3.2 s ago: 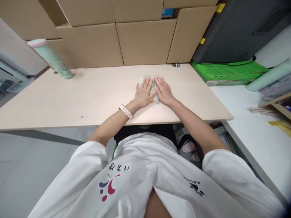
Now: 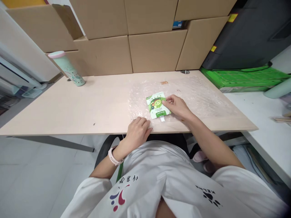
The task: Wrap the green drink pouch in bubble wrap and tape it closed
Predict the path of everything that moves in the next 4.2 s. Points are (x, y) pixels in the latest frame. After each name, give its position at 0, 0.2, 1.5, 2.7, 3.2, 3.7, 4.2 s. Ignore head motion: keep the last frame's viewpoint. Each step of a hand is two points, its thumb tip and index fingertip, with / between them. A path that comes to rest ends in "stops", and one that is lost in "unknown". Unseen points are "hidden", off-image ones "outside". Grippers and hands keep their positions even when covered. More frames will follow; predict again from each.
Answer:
green and white drink pouch: (157, 105) (156, 103) (143, 113) (154, 115) (152, 119) (169, 116) (171, 119)
clear bubble wrap sheet: (177, 100) (178, 100) (169, 98) (176, 101) (179, 104) (190, 111) (190, 110)
left hand: (152, 129)/(150, 125) (150, 130)/(151, 125) (139, 115)/(138, 110) (164, 133)/(172, 130) (156, 133)/(143, 114) (173, 139)/(177, 120) (174, 141)/(183, 126)
right hand: (162, 102)/(165, 102) (157, 99)/(164, 98) (148, 111)/(149, 112) (169, 110)/(163, 106) (162, 117)/(155, 114) (164, 124)/(164, 126) (197, 120)/(191, 118)

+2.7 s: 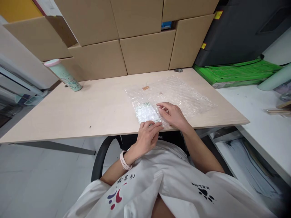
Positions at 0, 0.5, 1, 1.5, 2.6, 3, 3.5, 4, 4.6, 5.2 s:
green and white drink pouch: (147, 114) (146, 118) (161, 115) (164, 117) (170, 105) (172, 106) (170, 106) (169, 108) (165, 121) (167, 138)
clear bubble wrap sheet: (167, 100) (170, 102) (180, 108) (181, 107) (167, 100) (169, 102) (168, 101) (160, 97) (164, 95) (168, 136)
left hand: (157, 131)/(165, 128) (149, 132)/(135, 114) (165, 137)/(166, 118) (168, 139)/(175, 124) (176, 123)/(181, 109) (178, 122)/(184, 111) (168, 113)/(160, 100) (174, 108)/(171, 105) (163, 118)/(158, 104) (158, 134)/(163, 124)
right hand: (161, 109)/(156, 106) (155, 116)/(149, 114) (157, 123)/(157, 125) (187, 117)/(182, 116) (180, 118)/(178, 118) (198, 120)/(190, 120) (183, 114)/(179, 116) (178, 120)/(180, 122) (169, 123)/(166, 116) (174, 142)/(176, 133)

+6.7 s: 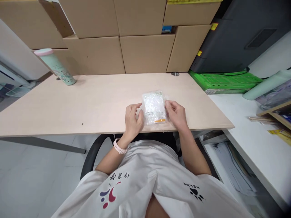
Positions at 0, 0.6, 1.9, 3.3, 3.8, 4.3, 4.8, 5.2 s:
green and white drink pouch: (154, 107) (142, 113) (151, 113) (128, 114) (128, 115) (143, 109) (151, 111) (150, 110)
clear bubble wrap sheet: (154, 108) (152, 97) (174, 104) (165, 106) (166, 107) (173, 104) (179, 104) (179, 104)
left hand: (141, 110)/(142, 104) (133, 113)/(132, 109) (131, 117)/(137, 113) (114, 118)/(113, 113) (112, 118)/(110, 111) (149, 127)/(146, 110) (156, 125)/(161, 119) (156, 125)/(163, 126)

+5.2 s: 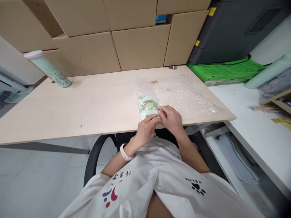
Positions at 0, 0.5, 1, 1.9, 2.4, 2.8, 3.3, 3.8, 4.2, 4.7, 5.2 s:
green and white drink pouch: (148, 108) (149, 109) (153, 107) (155, 108) (154, 108) (157, 108) (156, 111) (155, 116) (157, 127) (155, 133) (155, 117)
clear bubble wrap sheet: (177, 99) (174, 99) (163, 101) (161, 99) (155, 101) (152, 102) (154, 104) (155, 108) (158, 117) (155, 120) (156, 120)
left hand: (155, 123)/(163, 123) (143, 120)/(139, 109) (158, 127)/(163, 114) (154, 119)/(149, 105) (157, 128)/(153, 109) (165, 129)/(168, 110) (159, 130)/(165, 121) (152, 129)/(163, 124) (152, 167)/(166, 145) (151, 123)/(159, 108) (152, 118)/(148, 104)
right hand: (160, 111)/(157, 110) (163, 113)/(158, 112) (154, 119)/(152, 123) (156, 129)/(157, 113) (154, 120)/(153, 114) (171, 110)/(173, 116) (172, 119)/(171, 125) (178, 121)/(172, 134) (159, 135)/(153, 128) (161, 144)/(155, 134) (159, 124)/(162, 116)

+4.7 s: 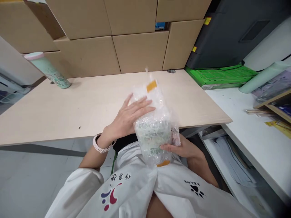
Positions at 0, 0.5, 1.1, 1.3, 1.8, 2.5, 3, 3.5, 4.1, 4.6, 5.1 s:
green and white drink pouch: (154, 134) (154, 119) (153, 109) (149, 110) (149, 110) (135, 105) (141, 102) (137, 108) (137, 109) (133, 107) (127, 106)
clear bubble wrap sheet: (154, 122) (155, 122) (155, 112) (151, 112) (153, 111) (142, 85) (160, 88) (165, 101) (162, 102) (154, 100) (152, 100)
left hand: (149, 125)/(157, 110) (151, 120)/(147, 107) (152, 115)/(151, 100) (161, 133)/(158, 110) (162, 130)/(157, 109) (125, 117)/(108, 107) (158, 117)/(154, 109) (146, 121)/(143, 112) (111, 122)/(110, 113) (133, 126)/(127, 117) (105, 120)/(100, 115)
right hand: (160, 146)/(154, 135) (158, 126)/(161, 118) (158, 108)/(165, 93) (159, 111)/(154, 101) (164, 109)/(166, 102) (161, 83)/(160, 87) (182, 86)/(181, 91) (172, 100)/(167, 96) (142, 109)/(141, 102) (137, 106)/(141, 93) (130, 109)/(126, 99)

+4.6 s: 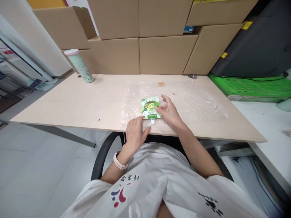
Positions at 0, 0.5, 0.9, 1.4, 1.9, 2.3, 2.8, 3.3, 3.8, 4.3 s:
green and white drink pouch: (151, 108) (145, 106) (134, 111) (136, 112) (136, 112) (144, 109) (157, 111) (156, 111) (163, 112) (168, 113)
clear bubble wrap sheet: (174, 103) (173, 103) (172, 102) (175, 103) (176, 103) (181, 103) (183, 103) (184, 103) (185, 108) (180, 105)
left hand: (148, 126)/(144, 116) (124, 116)/(119, 110) (122, 116)/(121, 110) (124, 118)/(123, 111) (123, 115)/(122, 110) (151, 122)/(143, 110) (166, 125)/(167, 125) (152, 122)/(143, 108) (166, 131)/(169, 117) (176, 127)/(179, 121)
right hand: (155, 107)/(161, 95) (148, 109)/(146, 99) (136, 113)/(133, 104) (139, 110)/(140, 104) (143, 117)/(136, 114) (149, 119)/(141, 117) (174, 117)/(169, 119) (167, 120)/(160, 116) (163, 130)/(155, 128) (186, 127)/(182, 126)

